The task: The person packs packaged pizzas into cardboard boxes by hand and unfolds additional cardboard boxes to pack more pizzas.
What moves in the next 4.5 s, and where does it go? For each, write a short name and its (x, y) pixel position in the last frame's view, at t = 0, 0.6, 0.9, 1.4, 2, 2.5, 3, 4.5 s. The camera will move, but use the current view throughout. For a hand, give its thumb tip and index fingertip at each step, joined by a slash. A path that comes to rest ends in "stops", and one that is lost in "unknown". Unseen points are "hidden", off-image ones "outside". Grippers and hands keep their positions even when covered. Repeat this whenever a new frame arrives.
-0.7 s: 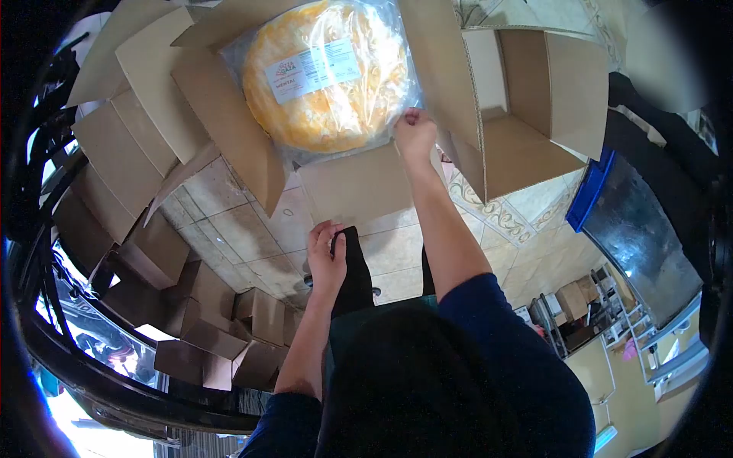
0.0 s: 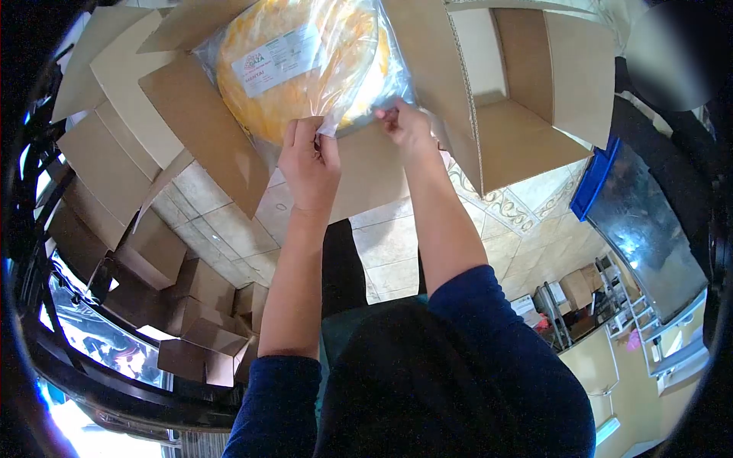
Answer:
orange cheese pizza in clear plastic bag: (304, 66) (305, 66) (304, 64) (372, 240) (596, 190) (535, 98) (518, 65) (483, 56)
left hand: (323, 129)/(322, 123) (384, 143)/(378, 132) (346, 199)/(340, 186) (288, 219)/(321, 203) (519, 130)/(527, 131) (479, 44)/(487, 53) (442, 17)/(448, 25) (351, 309)/(340, 295)
right hand: (395, 101)/(393, 105) (407, 89)/(406, 79) (391, 97)/(394, 96) (414, 430)/(419, 432) (640, 290)/(641, 291) (598, 127)/(596, 127) (598, 93)/(591, 93) (378, 89)/(394, 94)

